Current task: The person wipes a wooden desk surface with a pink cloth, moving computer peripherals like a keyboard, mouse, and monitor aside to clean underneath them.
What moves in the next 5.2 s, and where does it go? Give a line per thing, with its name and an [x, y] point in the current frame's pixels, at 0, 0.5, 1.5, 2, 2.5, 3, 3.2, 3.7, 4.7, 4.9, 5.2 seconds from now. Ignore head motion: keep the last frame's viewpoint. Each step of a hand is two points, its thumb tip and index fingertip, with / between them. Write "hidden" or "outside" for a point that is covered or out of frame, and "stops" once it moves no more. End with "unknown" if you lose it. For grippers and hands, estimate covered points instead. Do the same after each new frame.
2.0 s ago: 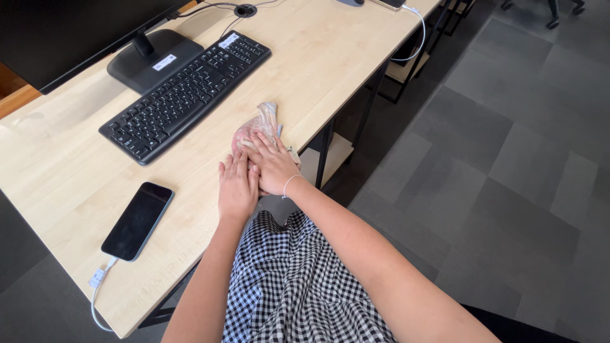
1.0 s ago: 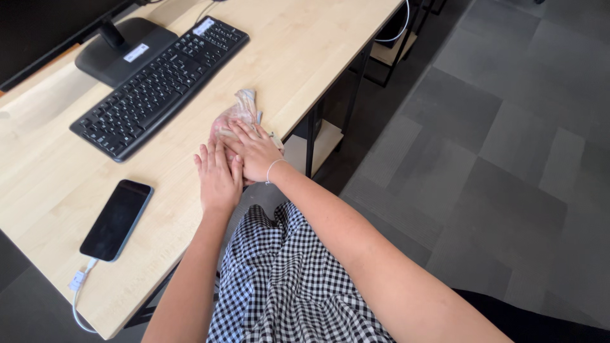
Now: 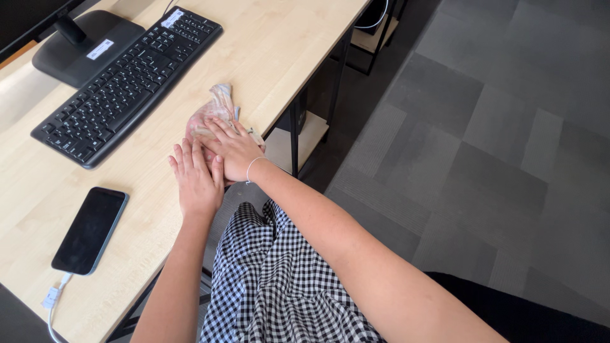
pink and white cloth: [217, 120] [211, 133] [197, 142] [184, 132] [288, 57] [241, 116] [192, 175] [150, 219] [153, 222] [150, 237] [119, 272]
left hand: [220, 158]/[195, 140] [200, 157]/[186, 143] [201, 160]/[184, 140] [201, 153]/[178, 137] [215, 155]/[183, 139] [205, 152]/[180, 135] [173, 169]/[168, 154] [98, 240]/[95, 226] [186, 221]/[152, 196] [174, 233]/[152, 203] [136, 267]/[122, 232]
right hand: [204, 159]/[197, 134] [196, 172]/[188, 145] [188, 174]/[176, 147] [178, 168]/[155, 139] [262, 73]/[271, 47] [225, 142]/[220, 115] [174, 223]/[165, 183] [118, 272]/[108, 230] [183, 182]/[175, 176] [193, 173]/[186, 175] [182, 173]/[182, 176]

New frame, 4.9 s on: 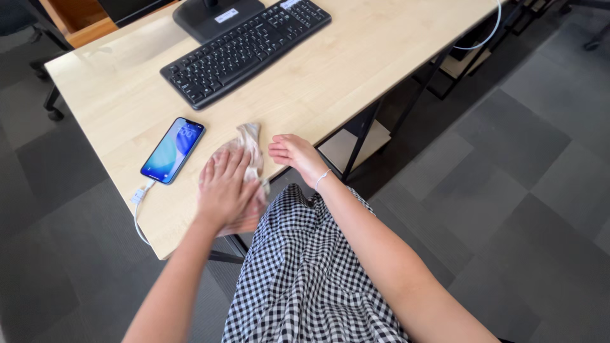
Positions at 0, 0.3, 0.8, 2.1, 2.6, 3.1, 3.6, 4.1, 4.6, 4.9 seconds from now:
pink and white cloth: [237, 179] [210, 198] [251, 148] [276, 118] [304, 102] [331, 94] [257, 113] [380, 48] [264, 111] [290, 79]
left hand: [257, 182]/[246, 152] [224, 198]/[220, 168] [246, 137]/[242, 122] [275, 129]/[257, 113] [275, 128]/[256, 114] [274, 127]/[256, 114] [255, 119]/[242, 102] [263, 115]/[245, 105] [261, 117]/[242, 106] [266, 120]/[244, 107]
right hand: [283, 138]/[274, 139] [274, 135]/[271, 139] [240, 133]/[239, 119] [266, 124]/[260, 97] [289, 103]/[291, 79] [316, 89]/[327, 72] [247, 124]/[236, 102] [363, 44]/[372, 24] [244, 121]/[233, 97] [274, 88]/[267, 64]

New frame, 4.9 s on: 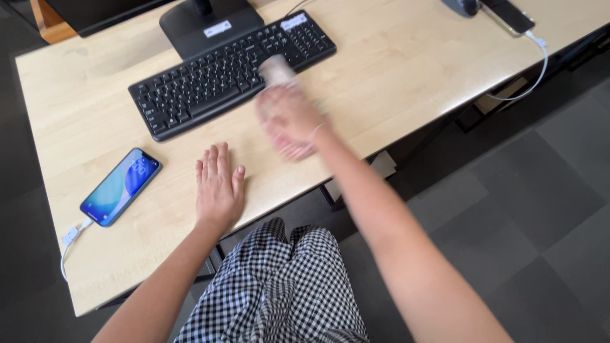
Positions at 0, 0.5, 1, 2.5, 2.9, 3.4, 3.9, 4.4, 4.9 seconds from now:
pink and white cloth: [287, 112] [430, 90] [310, 152] [343, 124] [389, 141] [460, 128] [508, 145] [517, 114] [476, 62]
left hand: [241, 167]/[221, 144] [242, 166]/[223, 146] [234, 167]/[224, 146] [323, 139]/[310, 119] [381, 121]/[369, 118] [462, 92]/[466, 110] [527, 114]/[523, 114] [533, 99]/[510, 95] [464, 50]/[458, 52]
right hand: [265, 121]/[262, 91] [406, 79]/[432, 61] [285, 162]/[296, 127] [338, 121]/[332, 103] [401, 114]/[395, 112] [481, 103]/[456, 106] [524, 131]/[503, 127] [547, 95]/[528, 90] [504, 35]/[502, 27]

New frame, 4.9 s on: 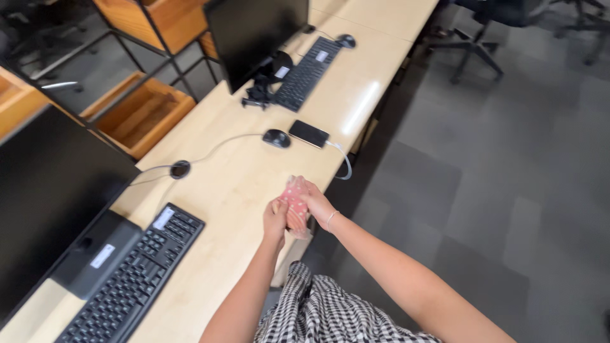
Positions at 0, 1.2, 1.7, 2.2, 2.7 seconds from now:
pink and white cloth: [295, 207] [298, 164] [304, 167] [243, 195] [288, 195]
left hand: [285, 201]/[284, 198] [317, 177]/[301, 157] [321, 172]/[307, 155] [262, 189]/[240, 178] [313, 209]/[295, 182]
right hand: [298, 193]/[298, 179] [310, 177]/[294, 168] [316, 162]/[311, 163] [312, 169]/[309, 169] [322, 189]/[320, 187]

